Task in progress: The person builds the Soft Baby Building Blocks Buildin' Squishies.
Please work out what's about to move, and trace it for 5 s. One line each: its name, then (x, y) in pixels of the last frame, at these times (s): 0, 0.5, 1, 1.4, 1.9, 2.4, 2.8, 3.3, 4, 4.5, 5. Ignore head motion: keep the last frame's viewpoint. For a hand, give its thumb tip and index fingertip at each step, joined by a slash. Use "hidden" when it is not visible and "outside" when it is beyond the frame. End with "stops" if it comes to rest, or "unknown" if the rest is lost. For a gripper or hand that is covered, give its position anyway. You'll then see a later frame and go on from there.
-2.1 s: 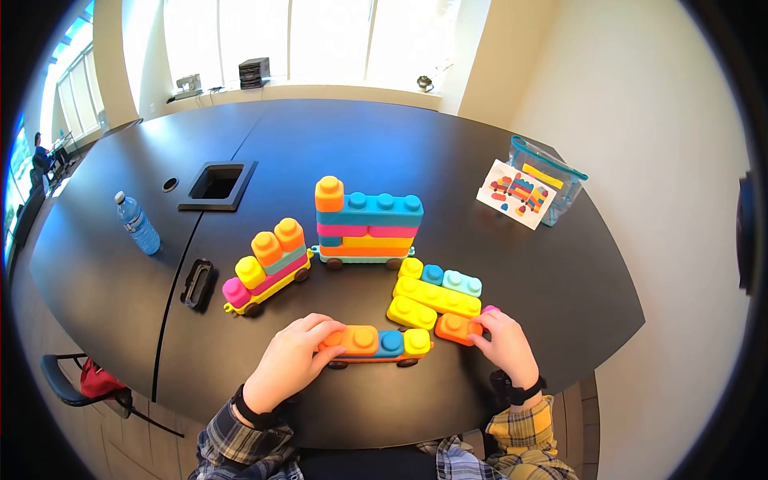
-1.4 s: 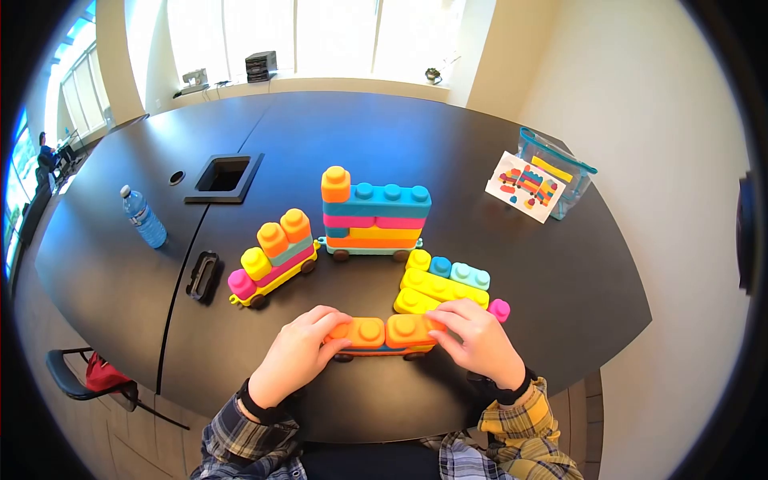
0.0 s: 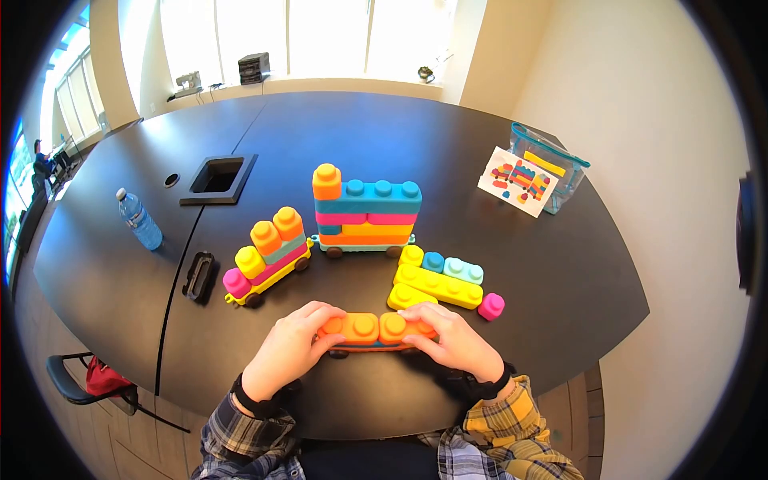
yellow two-stud block: (410, 299) (410, 299) (413, 298) (408, 282) (350, 322) stops
yellow single-stud block: (412, 256) (412, 256) (412, 256) (412, 256) (412, 256) (412, 256) (412, 256) (412, 256) (411, 255) (398, 320) (395, 322)
left hand: (341, 335)/(340, 313) (335, 334)/(333, 310) (335, 334)/(335, 309) (333, 330)/(333, 293) (329, 325)/(330, 295) (333, 329)/(329, 301) (343, 333)/(337, 301) stops
right hand: (404, 337)/(403, 314) (445, 297)/(446, 271) (427, 309)/(435, 294) (433, 284)/(433, 263) (369, 327)/(370, 302) (365, 331)/(372, 307) (363, 330)/(373, 309) (380, 314)/(378, 273) (414, 256)/(418, 243) (406, 327)/(400, 301) (393, 330)/(393, 307)

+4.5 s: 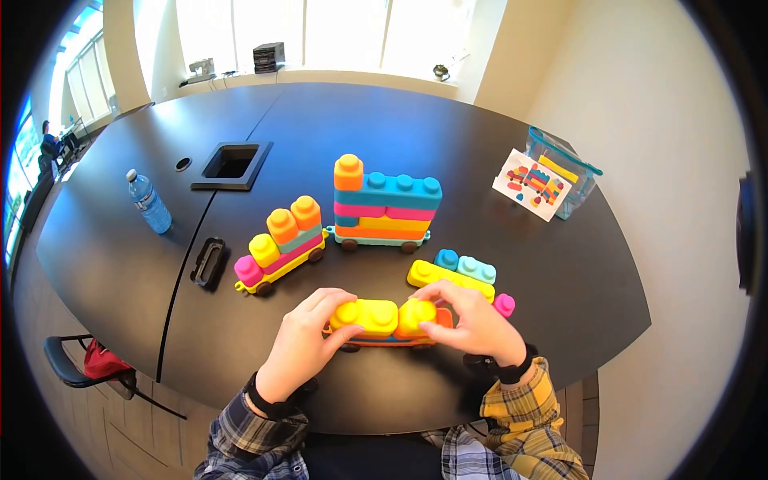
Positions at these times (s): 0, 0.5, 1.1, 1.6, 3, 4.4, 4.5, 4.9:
yellow two-stud block: (365, 316) (366, 316) (368, 316) hidden (371, 314) (371, 332) stops
blue single-stud block: (446, 259) (446, 259) (446, 259) (447, 258) (445, 314) (447, 330) stops
long yellow four-stud block: (451, 278) (451, 278) (451, 278) (451, 278) (451, 278) (466, 260) (451, 258) (399, 307)
right hand: (422, 323)/(418, 296) (409, 325)/(410, 302) (413, 327)/(410, 299) (452, 263)/(454, 250) (438, 322)/(440, 296) (495, 272)/(506, 261) (492, 272)/(497, 259) (451, 303)/(450, 285)

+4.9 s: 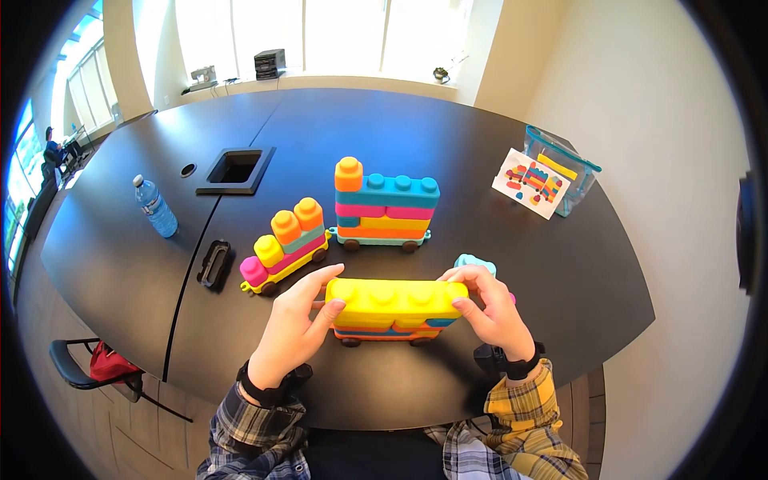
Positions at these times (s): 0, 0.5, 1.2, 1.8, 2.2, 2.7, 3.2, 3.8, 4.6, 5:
orange toy wagon with blocks: (388, 335) (388, 335) (391, 335) (390, 333) (388, 334) (387, 334) (388, 333) (389, 332) (393, 331) (420, 317)
yellow two-stud block: (364, 320) (364, 320) (364, 320) (364, 320) (364, 320) (364, 320) (364, 320) (364, 320) (364, 320) (428, 280)
yellow single-stud block: (409, 322) (409, 322) (409, 322) (409, 322) (409, 322) (409, 322) (409, 322) (409, 322) (409, 322) (466, 290)
blue single-stud block: (440, 322) (440, 322) (440, 322) (440, 322) (440, 322) (440, 322) (440, 322) (440, 322) (440, 322) (487, 299)
long yellow four-stud block: (396, 299) (396, 300) (399, 299) (400, 299) (392, 305) (391, 310) (397, 313) (399, 312) (401, 313) (424, 302)
light blue two-stud block: (475, 264) (475, 264) (475, 264) (474, 254) (410, 278) (404, 290) (406, 291) (406, 291) (406, 291) (455, 283)
pink single-stud block: (511, 298) (511, 298) (511, 298) (511, 298) (511, 298) (511, 298) (504, 285) (500, 277) (461, 290) (504, 293)
left hand: (341, 297)/(340, 263) (347, 303)/(343, 274) (345, 304)/(342, 270) (353, 310)/(350, 274) (353, 310)/(349, 275) (355, 309)/(349, 274) (358, 308)/(350, 275) (358, 310)/(351, 274) (356, 321)/(348, 279) (378, 294)/(382, 267)
right hand: (450, 297)/(448, 280) (445, 303)/(447, 283) (495, 261)/(501, 241) (478, 265)/(478, 243) (429, 293)/(415, 257) (421, 302)/(400, 273) (458, 283)/(454, 240) (492, 288)/(498, 262) (450, 318)/(451, 257) (462, 328)/(465, 286)

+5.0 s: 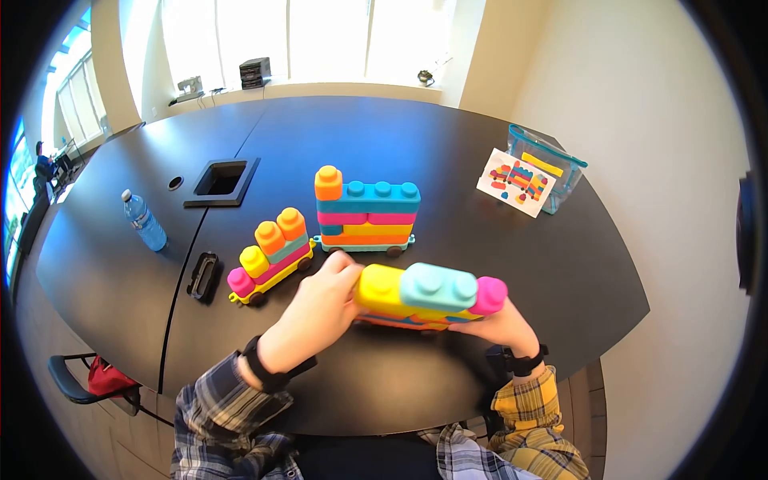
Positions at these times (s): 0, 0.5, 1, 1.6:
orange toy wagon with blocks: (406, 322) (459, 286) (458, 280) (451, 276)
yellow two-stud block: (404, 292) (447, 259) (445, 249) (441, 248)
yellow single-stud block: (439, 301) (478, 275) (474, 267) (471, 267)
blue single-stud block: (464, 306) (500, 285) (492, 280) (492, 279)
long yellow four-stud block: (408, 307) (474, 257) (470, 248) (468, 248)
light blue two-stud block: (438, 287) (487, 237) (482, 229) (482, 229)
pink single-stud block: (487, 295) (522, 260) (514, 255) (514, 255)
left hand: (361, 301)/(363, 274) (428, 238)/(440, 205) (430, 243)/(434, 196) (188, 340)/(190, 341)
right hand: (449, 331)/(449, 289) (492, 296)/(501, 272) (482, 294)/(496, 267) (546, 328)/(541, 333)

